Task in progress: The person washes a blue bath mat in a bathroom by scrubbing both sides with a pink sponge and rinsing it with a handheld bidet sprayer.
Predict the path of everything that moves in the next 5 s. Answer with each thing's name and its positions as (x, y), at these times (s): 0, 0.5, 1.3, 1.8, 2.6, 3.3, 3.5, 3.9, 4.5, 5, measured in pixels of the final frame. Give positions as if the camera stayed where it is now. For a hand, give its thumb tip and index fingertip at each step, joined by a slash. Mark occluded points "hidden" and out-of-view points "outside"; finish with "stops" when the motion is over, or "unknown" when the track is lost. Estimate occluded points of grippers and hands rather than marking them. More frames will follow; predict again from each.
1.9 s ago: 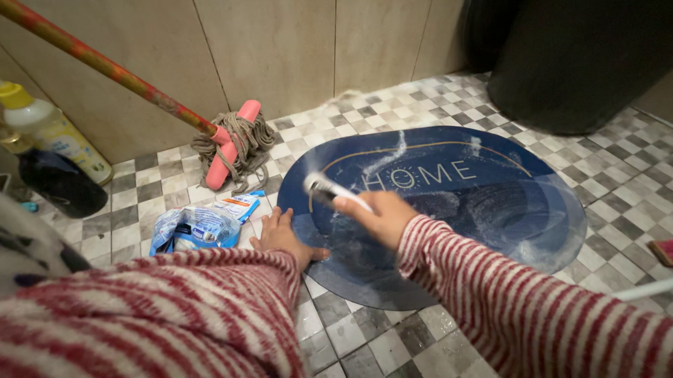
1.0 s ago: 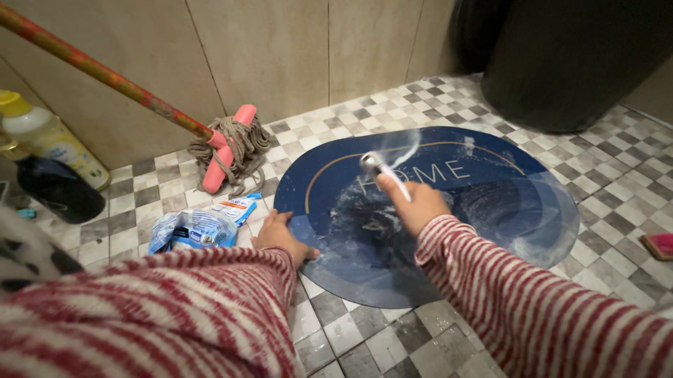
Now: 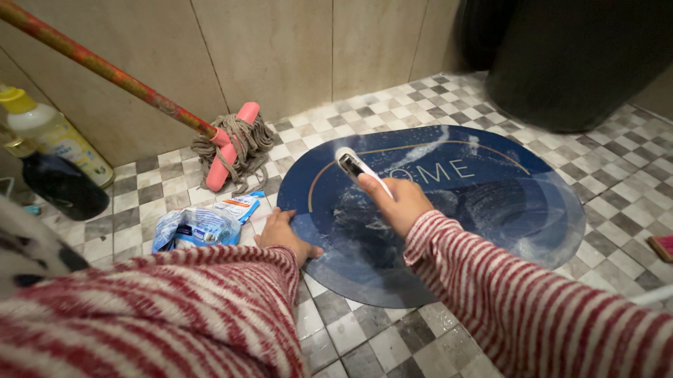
blue oval bath mat: (433, 209) (433, 209) (433, 209) (433, 209) (428, 214) (427, 212) (427, 209) (425, 210) (434, 190) (429, 191)
white handheld bidet sprayer: (360, 170) (418, 159) (339, 220) (458, 191) (317, 248) (330, 214) (312, 251) (361, 232) (381, 213) (338, 230)
left hand: (321, 254)/(290, 212) (321, 253)/(290, 213) (324, 255)/(290, 213) (323, 252)/(292, 213) (284, 219)/(283, 217) (280, 225)/(281, 221) (279, 226)/(279, 222) (305, 221)/(288, 232) (325, 168)/(312, 173) (284, 194)/(304, 197)
right hand: (364, 178)/(382, 209) (414, 166)/(424, 190) (340, 229)/(357, 248) (450, 196)/(462, 220) (325, 255)/(342, 271) (334, 223)/(350, 241) (321, 258)/(340, 274) (358, 243)/(376, 263) (382, 222)/(400, 247) (346, 236)/(361, 265)

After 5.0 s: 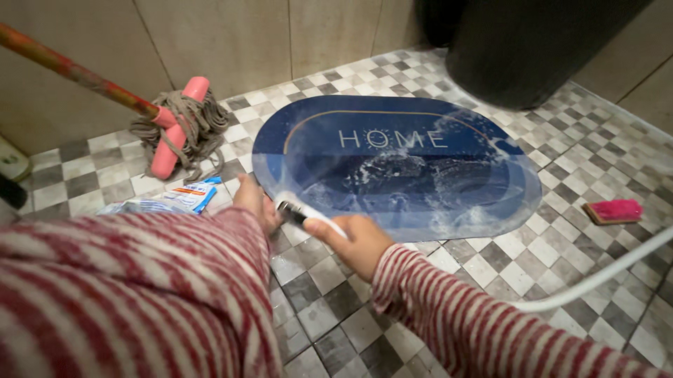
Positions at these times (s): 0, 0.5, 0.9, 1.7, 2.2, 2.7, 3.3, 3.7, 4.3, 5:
white handheld bidet sprayer: (304, 215) (318, 224) (344, 203) (406, 191) (424, 175) (323, 230) (421, 224) (345, 215) (365, 249) (431, 246)
left hand: (243, 178)/(266, 181) (257, 190)/(293, 194) (288, 199)/(297, 203) (288, 196)/(295, 199) (290, 196)/(296, 200) (285, 193)/(288, 198) (288, 193)/(297, 197) (260, 183)/(290, 190) stops
right hand: (312, 222)/(329, 250) (321, 235)/(344, 264) (341, 214)/(359, 241) (395, 198)/(404, 225) (421, 182)/(422, 212) (321, 241)/(343, 272) (416, 232)/(425, 263) (352, 226)/(361, 252) (362, 262)/(379, 291) (427, 253)/(436, 283)

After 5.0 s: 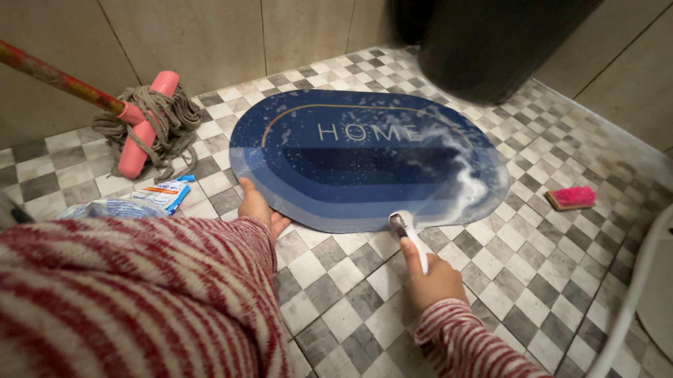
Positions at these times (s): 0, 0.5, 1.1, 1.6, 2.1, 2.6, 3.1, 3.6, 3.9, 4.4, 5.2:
white handheld bidet sprayer: (408, 235) (445, 229) (444, 213) (373, 179) (401, 178) (309, 201) (277, 217) (293, 178) (308, 169) (347, 162) (337, 175)
left hand: (241, 177)/(268, 188) (238, 177)/(266, 186) (270, 186)/(275, 195) (270, 189)/(276, 194) (273, 190)/(274, 195) (292, 211)/(301, 221) (226, 188)/(270, 192) (269, 195)/(277, 199) stops
right hand: (405, 241)/(414, 270) (440, 233)/(446, 260) (444, 216)/(449, 244) (371, 187)/(380, 216) (403, 181)/(408, 217) (304, 221)/(327, 214) (279, 225)/(299, 234) (293, 187)/(313, 204) (306, 179)/(325, 197) (341, 171)/(355, 192) (334, 189)/(348, 201)

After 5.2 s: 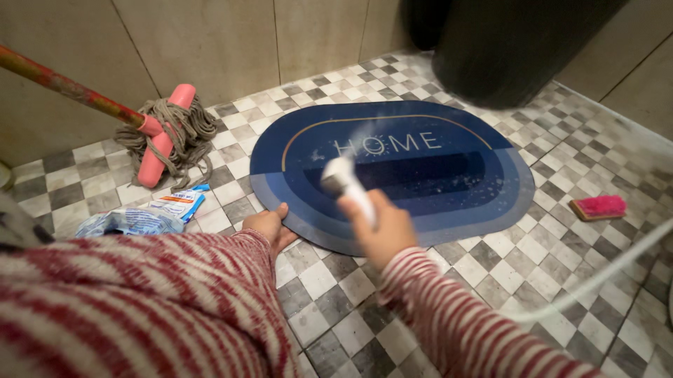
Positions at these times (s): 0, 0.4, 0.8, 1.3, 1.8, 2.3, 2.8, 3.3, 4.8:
white handheld bidet sprayer: (348, 186) (321, 206) (383, 184) (420, 184) (344, 220) (444, 195) (340, 238) (416, 233) (353, 147)
right hand: (345, 201)/(360, 212) (315, 217)/(337, 228) (375, 193)/(388, 208) (414, 186)/(422, 205) (337, 228)/(352, 243) (436, 201)/(446, 227) (336, 248)/(356, 267) (414, 237)/(423, 259) (351, 153)/(358, 175)

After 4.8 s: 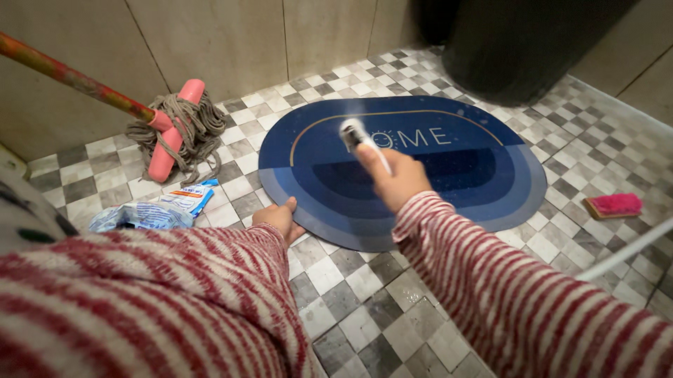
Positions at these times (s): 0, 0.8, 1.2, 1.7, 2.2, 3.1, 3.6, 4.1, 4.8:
blue oval bath mat: (403, 171) (402, 170) (403, 171) (380, 166) (408, 165) (400, 167) (345, 135) (346, 142) (339, 145)
white handheld bidet sprayer: (362, 143) (310, 167) (389, 157) (411, 176) (364, 186) (354, 206) (380, 167) (349, 178) (354, 158)
left hand: (293, 200)/(295, 204) (292, 198)/(296, 200) (307, 188)/(304, 198) (282, 135)/(271, 130) (361, 225)/(353, 213) (333, 196)/(299, 176) (283, 133)/(284, 118) (336, 193)/(315, 154) (290, 165)/(265, 163)
right hand: (360, 149)/(366, 171) (322, 169)/(325, 185) (385, 162)/(392, 187) (409, 180)/(415, 210) (380, 186)/(369, 216) (364, 210)/(375, 246) (389, 171)/(389, 208) (356, 184)/(368, 218) (358, 163)/(364, 194)

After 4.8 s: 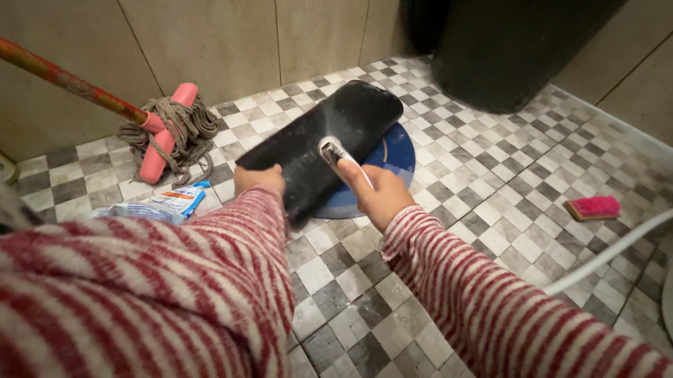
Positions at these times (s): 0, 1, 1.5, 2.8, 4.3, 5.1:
blue oval bath mat: (328, 147) (379, 145) (412, 170) (390, 184) (366, 140) (329, 141)
white handheld bidet sprayer: (341, 159) (344, 176) (356, 167) (448, 146) (375, 182) (343, 152)
left hand: (279, 166)/(255, 164) (329, 187)/(311, 181) (386, 240)/(390, 245) (358, 190)/(329, 172) (346, 176)/(323, 180) (315, 191)/(300, 174)
right hand: (344, 163)/(351, 194) (352, 182)/(363, 217) (361, 165)/(365, 200) (447, 150)/(445, 184) (385, 189)/(386, 226) (346, 157)/(353, 189)

